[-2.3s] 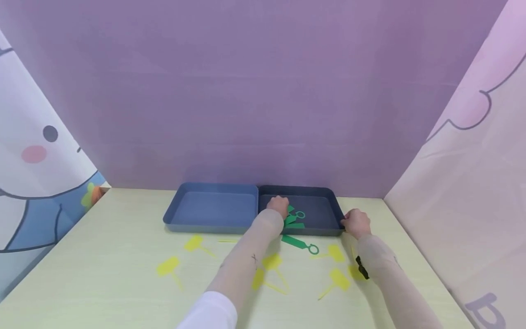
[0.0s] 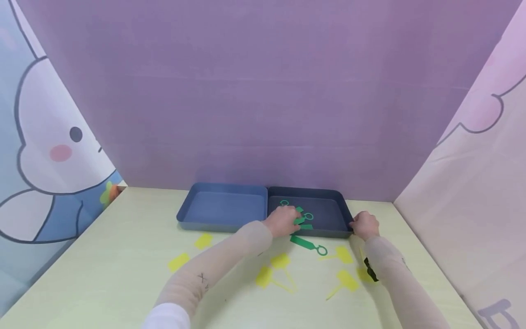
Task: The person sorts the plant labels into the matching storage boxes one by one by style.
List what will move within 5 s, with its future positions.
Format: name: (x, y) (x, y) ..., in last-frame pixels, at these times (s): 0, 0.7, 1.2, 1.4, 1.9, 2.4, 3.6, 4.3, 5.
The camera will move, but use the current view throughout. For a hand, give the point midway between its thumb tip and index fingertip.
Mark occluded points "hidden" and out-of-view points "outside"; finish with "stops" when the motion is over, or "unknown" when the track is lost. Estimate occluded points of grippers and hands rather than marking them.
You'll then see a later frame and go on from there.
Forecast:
green plant label with ring: (308, 245) (308, 245) (312, 247) (312, 247) (309, 248) (309, 248) (313, 235) (310, 216) (313, 218)

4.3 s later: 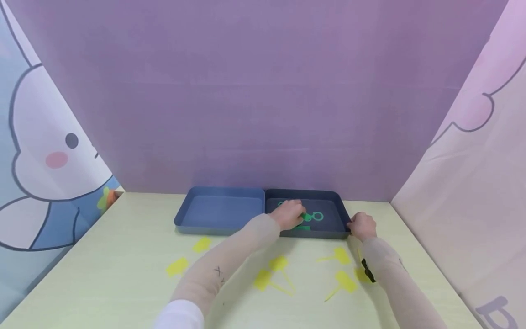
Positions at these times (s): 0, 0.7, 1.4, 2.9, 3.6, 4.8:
left hand: (301, 219) (304, 221) (301, 223) (297, 227) (235, 234) (175, 211)
right hand: (350, 229) (350, 228) (349, 228) (347, 223) (334, 217) (325, 241)

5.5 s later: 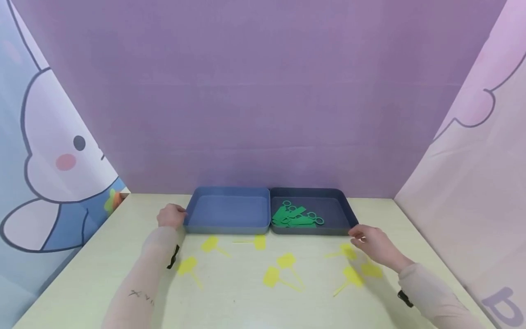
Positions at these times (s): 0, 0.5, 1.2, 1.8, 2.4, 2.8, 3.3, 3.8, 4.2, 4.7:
yellow T-shaped plant label: (370, 267) (370, 267) (370, 267) (364, 265) (360, 263) (358, 262) (357, 261) (355, 255) (358, 254) (361, 252)
right hand: (349, 240) (366, 252) (363, 255) (374, 254) (366, 261) (366, 262) (367, 258) (367, 252) (371, 253) (374, 251)

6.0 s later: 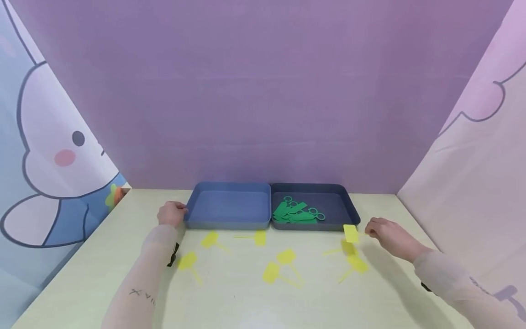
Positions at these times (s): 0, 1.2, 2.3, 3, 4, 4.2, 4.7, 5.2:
yellow T-shaped plant label: (355, 234) (323, 229) (290, 219) (273, 211) (255, 206) (251, 205) (251, 207) (247, 210)
right hand: (368, 236) (335, 232) (305, 220) (283, 212) (265, 206) (261, 205) (259, 206) (255, 210)

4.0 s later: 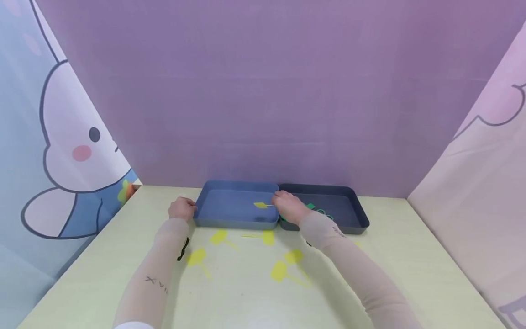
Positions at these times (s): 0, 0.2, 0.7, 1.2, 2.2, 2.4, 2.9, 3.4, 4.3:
yellow T-shaped plant label: (264, 206) (260, 205) (259, 207) (256, 209) (255, 214) stops
right hand: (273, 206) (269, 205) (267, 206) (263, 210) (258, 216) (258, 217) (258, 216) (257, 215) (276, 213)

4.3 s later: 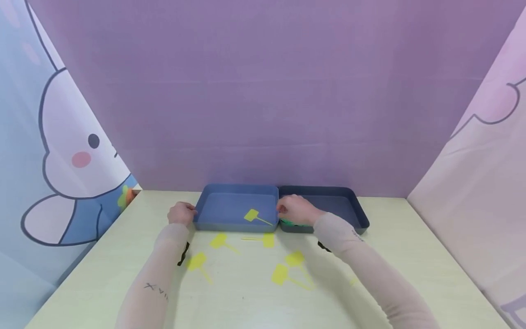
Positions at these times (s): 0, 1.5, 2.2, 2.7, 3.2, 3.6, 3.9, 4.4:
yellow T-shaped plant label: (352, 251) (352, 251) (344, 255) (344, 255) (343, 255) (340, 253) (338, 247) (337, 243)
right hand: (275, 215) (326, 244) (339, 255) (337, 256) (337, 256) (337, 253) (337, 248) (334, 246)

